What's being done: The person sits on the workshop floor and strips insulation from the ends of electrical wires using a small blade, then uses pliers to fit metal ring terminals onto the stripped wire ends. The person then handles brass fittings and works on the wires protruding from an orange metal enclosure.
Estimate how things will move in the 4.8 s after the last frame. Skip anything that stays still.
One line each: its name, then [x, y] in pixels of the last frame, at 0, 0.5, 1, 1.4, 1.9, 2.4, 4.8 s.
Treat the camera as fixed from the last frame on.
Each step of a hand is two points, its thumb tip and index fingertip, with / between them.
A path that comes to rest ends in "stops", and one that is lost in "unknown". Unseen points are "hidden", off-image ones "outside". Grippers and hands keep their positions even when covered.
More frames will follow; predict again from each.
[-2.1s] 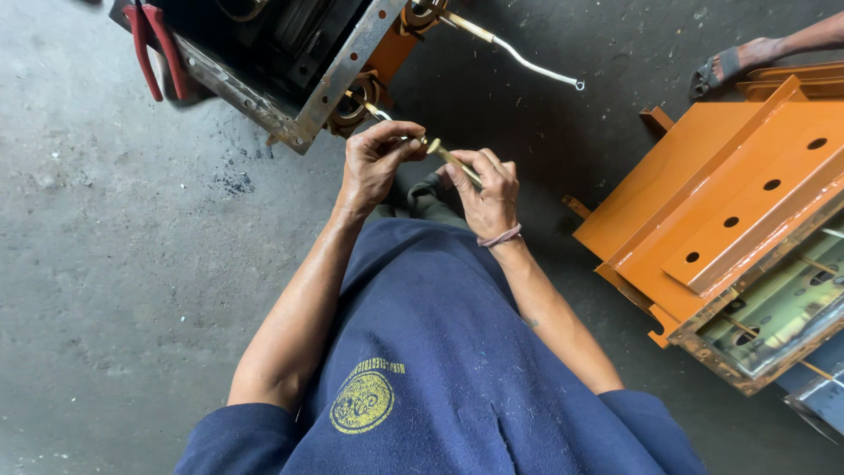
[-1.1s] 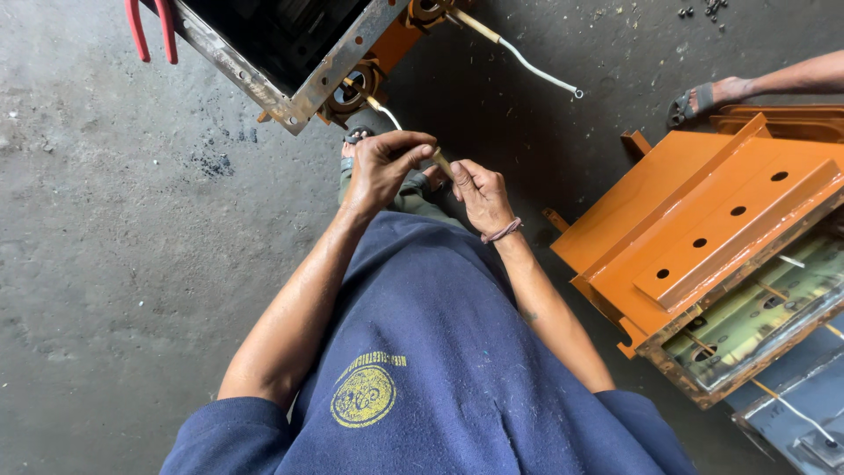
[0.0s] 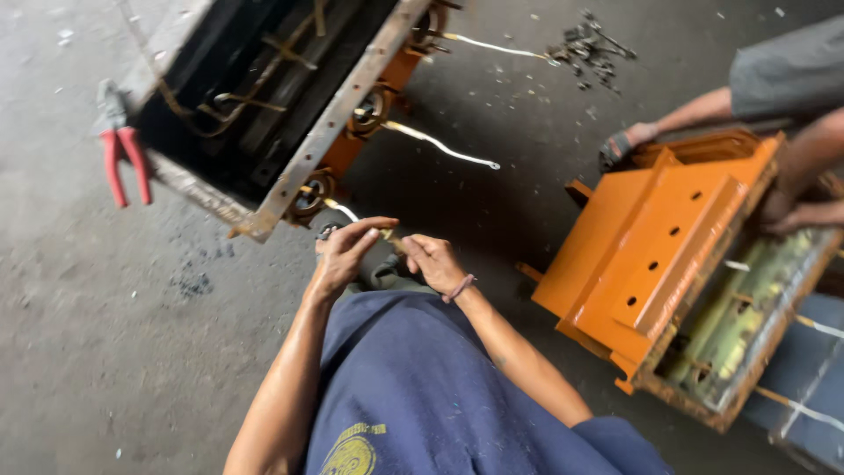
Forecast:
brass terminal stud: [397, 244] [393, 250] [419, 250] [416, 247] [420, 255] [445, 267] hidden
white lead wire with ring terminal: [340, 208] [339, 210] [342, 214] [340, 216] [333, 219] [371, 224] hidden
left hand: [380, 232]/[389, 222] [381, 238]/[385, 236] [395, 228]/[400, 223] [396, 227]/[401, 224] [405, 226]/[411, 226] [361, 259]/[360, 256] unknown
right hand: [404, 238]/[402, 256] [395, 239]/[384, 265] [440, 241]/[429, 257] [438, 248]/[444, 268] [440, 242]/[449, 274] [438, 261]/[446, 255] [462, 358]/[469, 364]

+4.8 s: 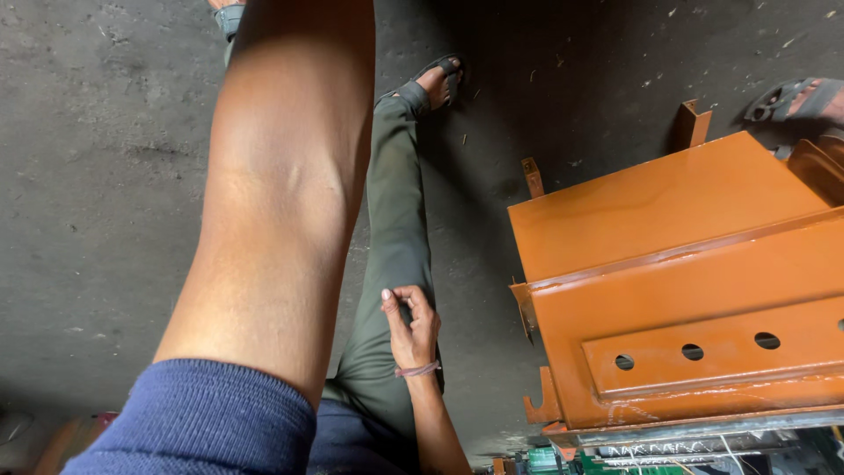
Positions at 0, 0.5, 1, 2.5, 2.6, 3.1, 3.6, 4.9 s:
brass terminal stud: hidden hidden outside [635, 468] outside outside [631, 455] outside
right hand: [384, 292]/[389, 298] [390, 287]/[395, 293] [489, 258]/[494, 252] [632, 451]/[586, 403] [615, 455]/[579, 410] outside/[611, 434] [631, 443]/[582, 397] [552, 452]/[549, 421]

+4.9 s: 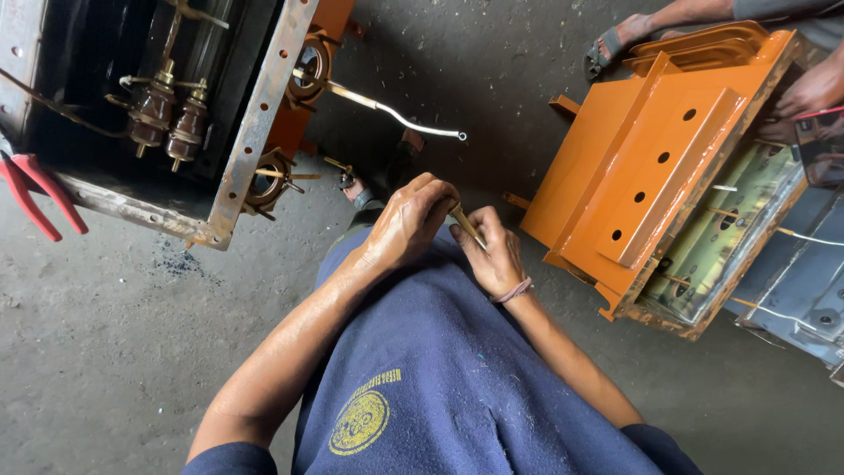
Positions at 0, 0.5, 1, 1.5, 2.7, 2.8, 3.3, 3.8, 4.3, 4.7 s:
brass terminal stud: [467, 227] [449, 172] [401, 107] outside outside outside outside outside outside [761, 358]
bunch of white insulating sleeves: outside outside outside outside outside outside outside [821, 364] [775, 293] [775, 293]
left hand: [450, 204]/[453, 197] [427, 146]/[426, 136] [382, 82]/[380, 72] [342, 105]/[340, 102] [564, 341]/[561, 337] [586, 345]/[583, 341] [685, 346]/[679, 342] [689, 357]/[686, 351] [658, 351]/[652, 346] [698, 357]/[687, 359]
right hand: [456, 227]/[468, 231] [435, 176]/[451, 174] [401, 118]/[411, 113] outside outside outside outside outside outside [752, 342]/[750, 347]

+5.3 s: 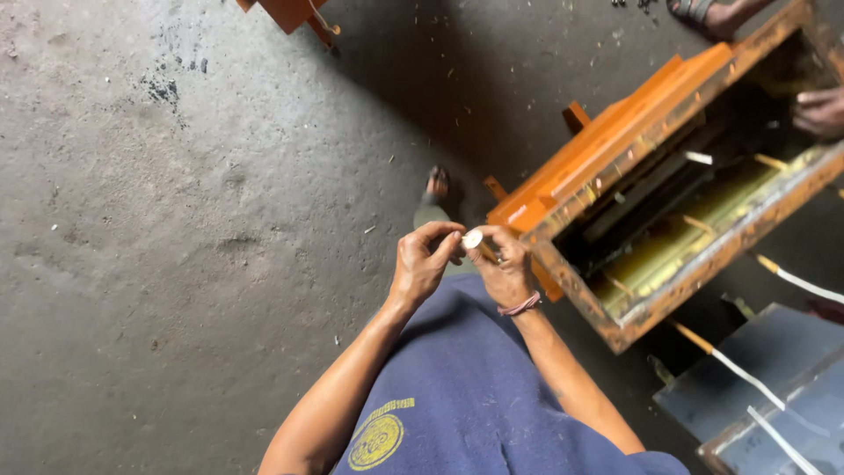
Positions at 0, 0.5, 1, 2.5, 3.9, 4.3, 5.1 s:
brass terminal stud: [481, 247] outside outside outside outside outside outside
left hand: [457, 234]/[462, 230] outside outside outside outside outside outside
right hand: [464, 244]/[471, 234] outside outside outside outside outside outside

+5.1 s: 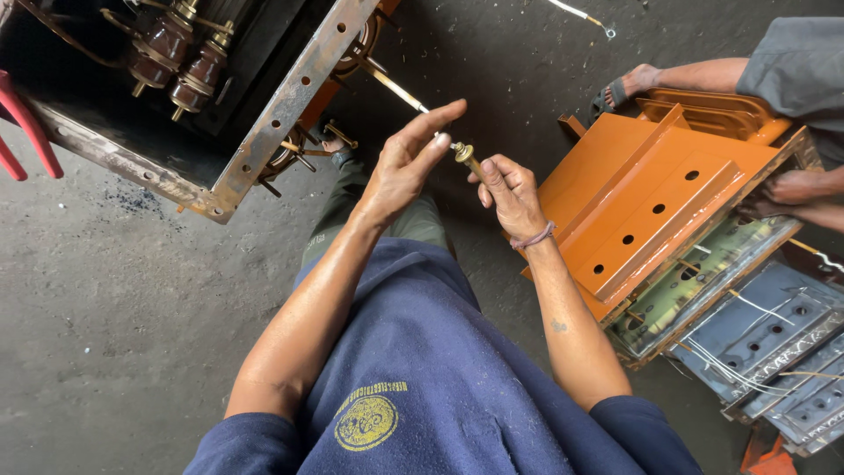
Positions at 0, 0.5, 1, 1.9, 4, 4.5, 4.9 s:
brass terminal stud: [475, 165] [476, 170] [476, 167] [486, 164] [448, 132] stops
brass terminal stud: hidden hidden hidden hidden hidden [533, 198] [612, 243]
white lead wire with ring terminal: [415, 104] [418, 106] [415, 107] [419, 104] [449, 105] stops
left hand: [443, 142]/[454, 112] [461, 150]/[469, 148] [465, 147]/[477, 135] [466, 142]/[474, 132] [305, 85]/[306, 77] [524, 224]/[542, 208] [630, 236]/[628, 229]
right hand: [485, 161]/[474, 181] [491, 163]/[474, 184] [498, 184]/[491, 190] [514, 180]/[504, 184] [462, 146]/[473, 137] [529, 202]/[502, 203] [613, 240]/[575, 259]

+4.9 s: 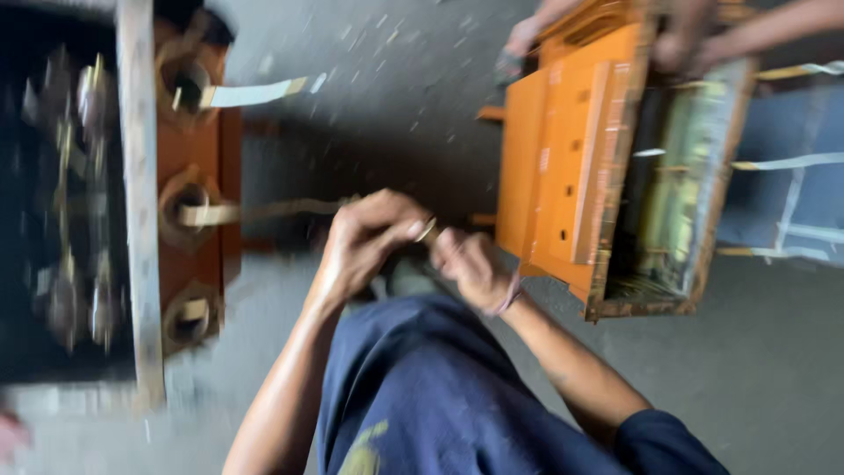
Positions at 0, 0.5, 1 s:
brass terminal stud: [434, 237] [369, 262] [356, 263]
left hand: [418, 231]/[418, 224] [354, 236]/[362, 235] [326, 222]/[323, 230]
right hand: [444, 231]/[437, 264] [385, 276]/[376, 292] [362, 299]/[383, 288]

